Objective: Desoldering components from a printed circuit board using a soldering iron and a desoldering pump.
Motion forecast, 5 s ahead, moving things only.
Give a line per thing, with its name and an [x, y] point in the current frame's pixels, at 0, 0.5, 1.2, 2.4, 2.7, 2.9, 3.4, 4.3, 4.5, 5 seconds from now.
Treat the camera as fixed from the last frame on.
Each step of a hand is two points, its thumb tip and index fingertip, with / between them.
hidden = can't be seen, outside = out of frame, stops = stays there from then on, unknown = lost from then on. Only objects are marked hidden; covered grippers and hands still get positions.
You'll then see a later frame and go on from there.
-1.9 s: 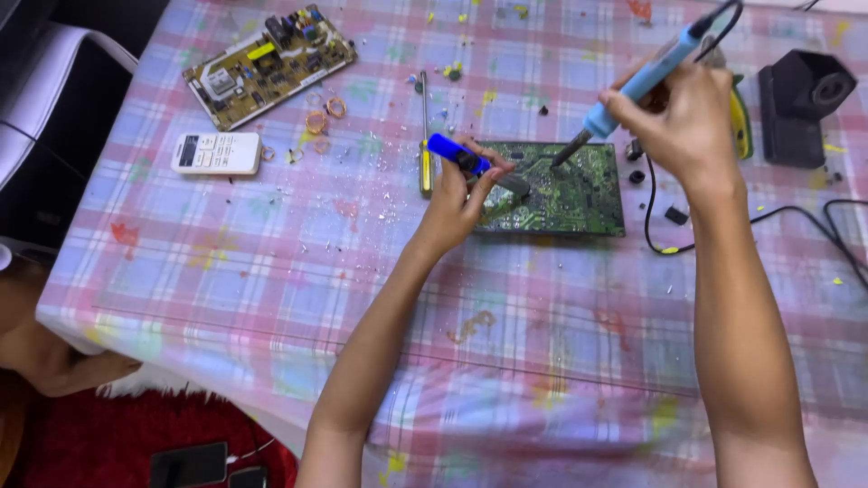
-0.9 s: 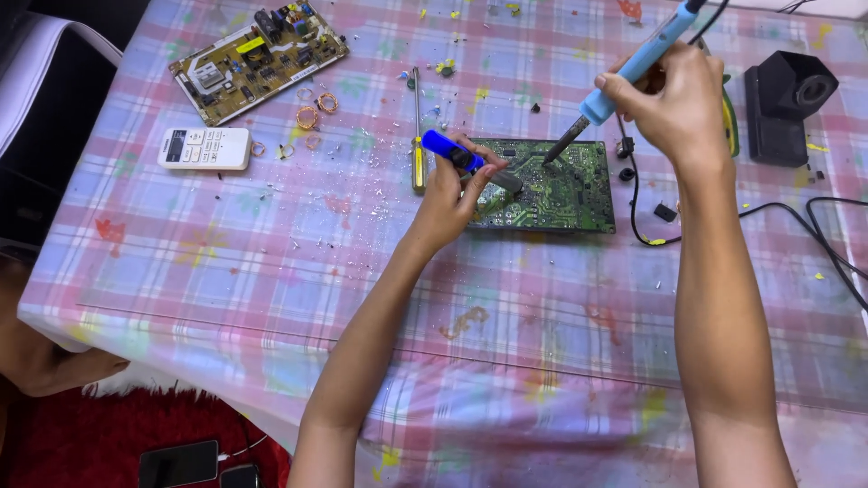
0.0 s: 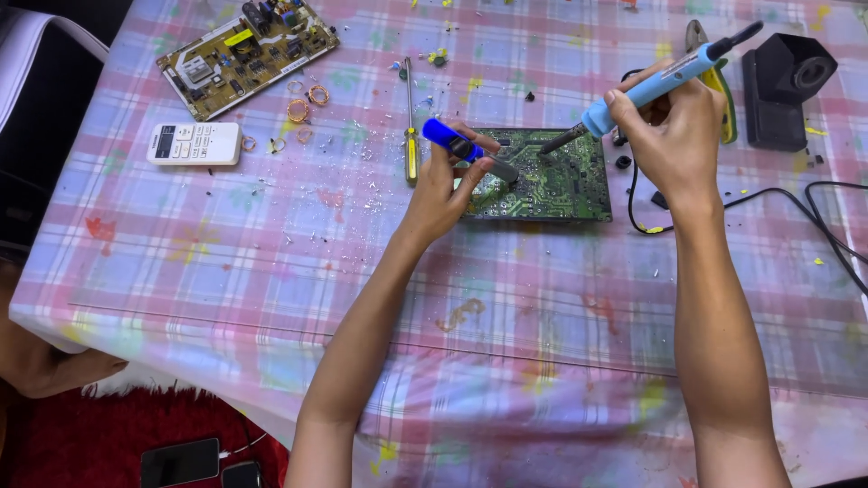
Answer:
light blue soldering iron: [625, 103] [616, 93] [611, 87] [606, 85] [605, 85] [606, 84] [609, 82] [663, 148] [663, 148] [684, 146]
blue and silver desoldering pump: [472, 152] [471, 151] [471, 150] [470, 150] [470, 150] [470, 149] [470, 150] [477, 147] [487, 151] [495, 155]
left hand: [487, 159]/[474, 135] [484, 158]/[472, 138] [483, 157]/[470, 136] [482, 157]/[469, 136] [483, 157]/[469, 136] [483, 156]/[470, 135] [483, 156]/[469, 137] [491, 156]/[478, 136] [501, 161]/[487, 143] [504, 163]/[495, 145]
right hand: [611, 90]/[618, 95] [597, 87]/[600, 95] [593, 79]/[599, 88] [589, 77]/[593, 85] [589, 75]/[593, 84] [589, 76]/[593, 85] [590, 76]/[592, 85] [674, 131]/[674, 139] [681, 130]/[679, 137] [707, 130]/[705, 139]

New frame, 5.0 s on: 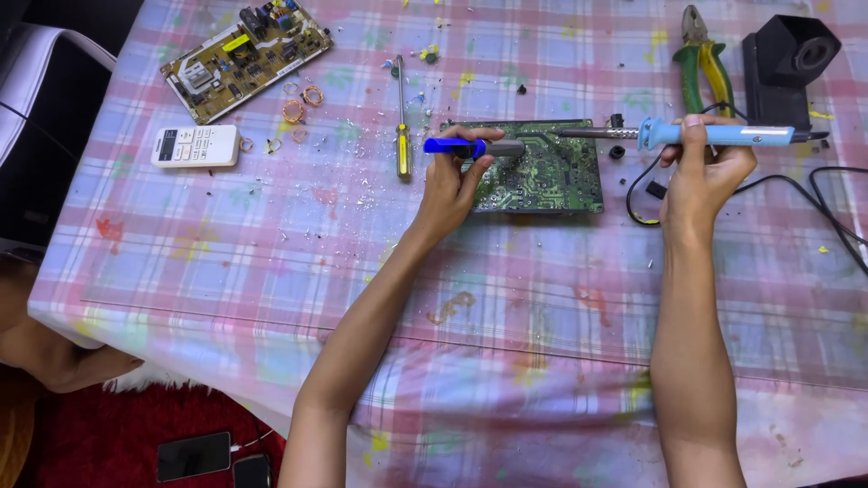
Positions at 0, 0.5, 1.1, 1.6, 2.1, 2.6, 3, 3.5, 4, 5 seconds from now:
light blue soldering iron: [671, 134] [671, 134] [646, 138] [644, 140] [642, 142] [612, 64] [584, 60] [585, 64] [578, 57] [579, 57]
blue and silver desoldering pump: [477, 148] [514, 102] [410, 117] [412, 119] [413, 120] [408, 120] [396, 119] [390, 125] [382, 135] [361, 143]
left hand: [487, 156]/[476, 139] [534, 121]/[526, 88] [420, 118]/[403, 104] [421, 122]/[405, 110] [423, 121]/[406, 109] [419, 121]/[401, 105] [403, 114]/[387, 104] [386, 111]/[375, 103] [373, 110]/[382, 110] [351, 126]/[335, 131]
right hand: [693, 116]/[693, 126] [693, 115]/[691, 126] [664, 119]/[662, 130] [664, 120]/[664, 133] [660, 121]/[661, 135] [596, 58]/[605, 60] [566, 59]/[575, 67] [566, 68]/[575, 62] [558, 61]/[566, 63] [562, 68]/[568, 64]

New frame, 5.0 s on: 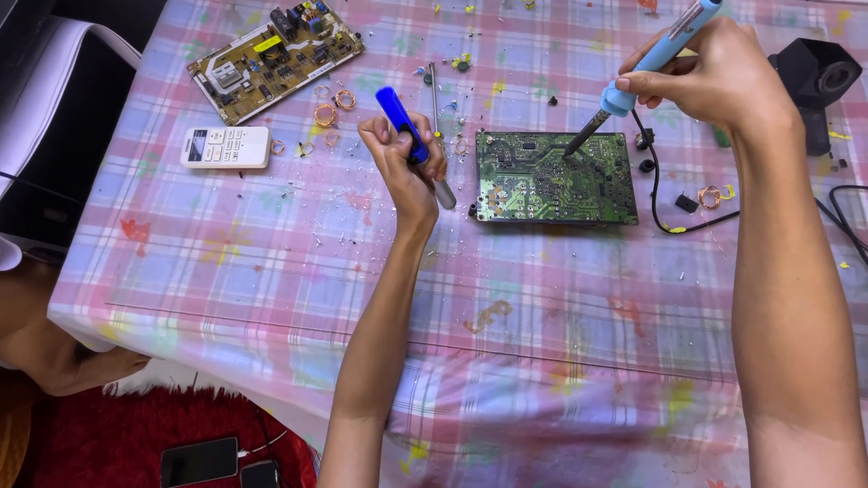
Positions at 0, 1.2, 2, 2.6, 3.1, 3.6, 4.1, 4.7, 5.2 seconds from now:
light blue soldering iron: [639, 75] [687, 149] [724, 146] [692, 152] [689, 154] [677, 89] [644, 86] [632, 84] [624, 54]
blue and silver desoldering pump: [418, 152] [520, 155] [538, 146] [466, 121] [469, 123] [461, 121] [455, 123] [430, 137] [431, 143]
left hand: [410, 135]/[392, 139] [534, 169]/[527, 149] [553, 157]/[548, 138] [480, 122]/[465, 109] [482, 123]/[468, 111] [474, 121]/[457, 109] [463, 118]/[432, 96] [424, 111]/[441, 122] [401, 120]/[439, 156]
right hand: [621, 85]/[627, 80] [698, 135]/[703, 143] [744, 133]/[743, 146] [708, 138]/[712, 149] [705, 136]/[709, 151] [666, 79]/[674, 84] [622, 94]/[631, 84] [608, 99]/[618, 91] [610, 67]/[616, 65]

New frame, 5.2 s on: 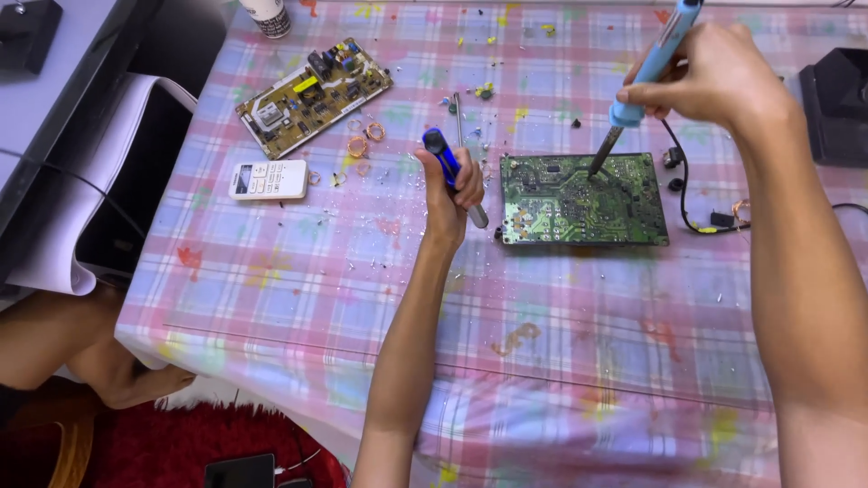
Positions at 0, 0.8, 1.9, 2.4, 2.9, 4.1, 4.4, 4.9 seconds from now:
light blue soldering iron: [642, 83] [657, 93] [759, 165] [716, 172] [711, 156] [655, 97] [644, 86] [651, 96]
blue and silver desoldering pump: [454, 175] [471, 152] [578, 154] [487, 140] [486, 140] [492, 144] [488, 146] [494, 151]
left hand: [426, 156]/[462, 187] [494, 155]/[481, 128] [591, 170]/[586, 147] [494, 141]/[471, 130] [497, 141]/[474, 131] [506, 145]/[484, 128] [500, 143]/[471, 118] [506, 143]/[479, 117]
right hand: [628, 95]/[634, 93] [642, 99]/[648, 100] [772, 151]/[780, 161] [729, 156]/[737, 165] [718, 137]/[724, 145] [635, 105]/[642, 108] [620, 94]/[631, 97] [637, 96]/[644, 97]

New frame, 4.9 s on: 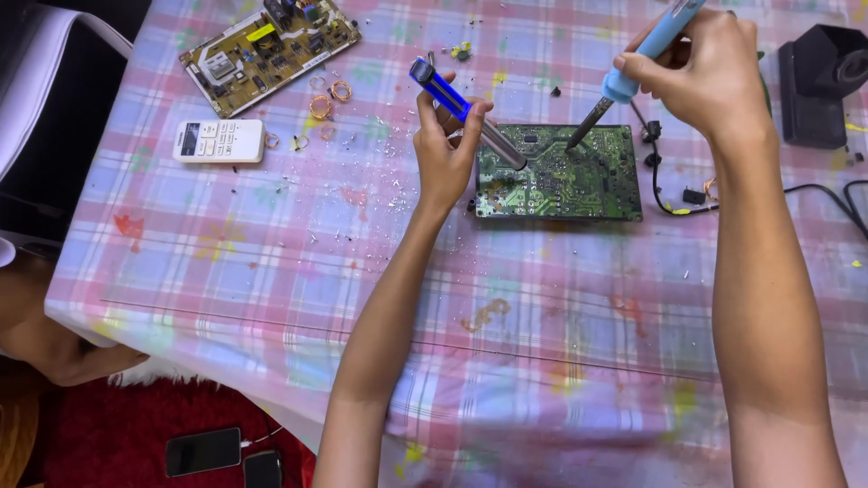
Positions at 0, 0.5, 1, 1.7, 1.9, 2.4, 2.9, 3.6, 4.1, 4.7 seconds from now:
light blue soldering iron: [637, 61] [697, 128] [691, 128] [691, 128] [691, 128] [691, 129] [677, 97] [625, 48] stops
right hand: [623, 60]/[630, 62] [707, 112]/[715, 122] [708, 109]/[713, 122] [707, 110]/[714, 123] [709, 109]/[713, 124] [707, 108]/[711, 122] [674, 82]/[683, 84] [612, 53]/[626, 46] [616, 50]/[629, 45] [622, 48]/[635, 49]

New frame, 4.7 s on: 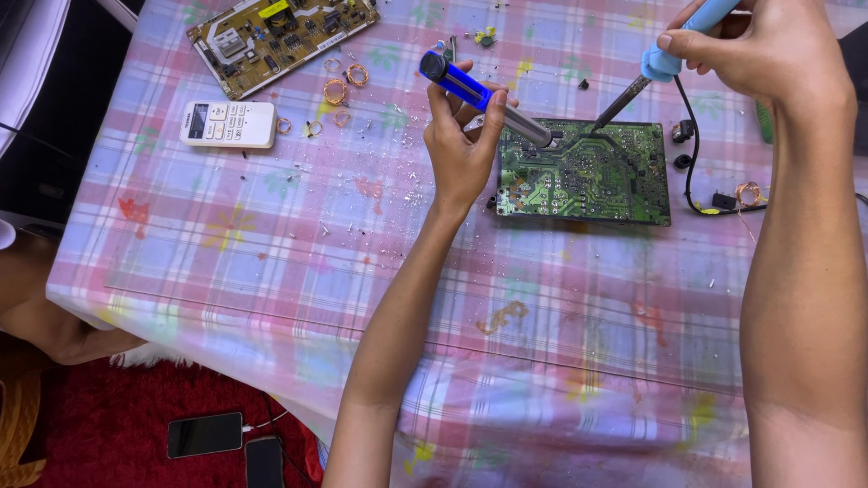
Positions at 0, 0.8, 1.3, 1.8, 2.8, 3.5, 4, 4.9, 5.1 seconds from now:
light blue soldering iron: [679, 41] [676, 41] [675, 41] [676, 43] [731, 150] [722, 153] stops
blue and silver desoldering pump: [487, 100] [487, 100] [487, 101] [489, 100] [513, 116] stops
left hand: [501, 98]/[470, 68] [500, 99]/[469, 68] [501, 98]/[470, 69] [503, 98]/[473, 67] [528, 115]/[503, 83] stops
right hand: [668, 42]/[683, 44] [660, 43]/[681, 38] [659, 44]/[676, 42] [659, 44]/[683, 40] [752, 132]/[755, 147] [736, 139]/[742, 151] stops

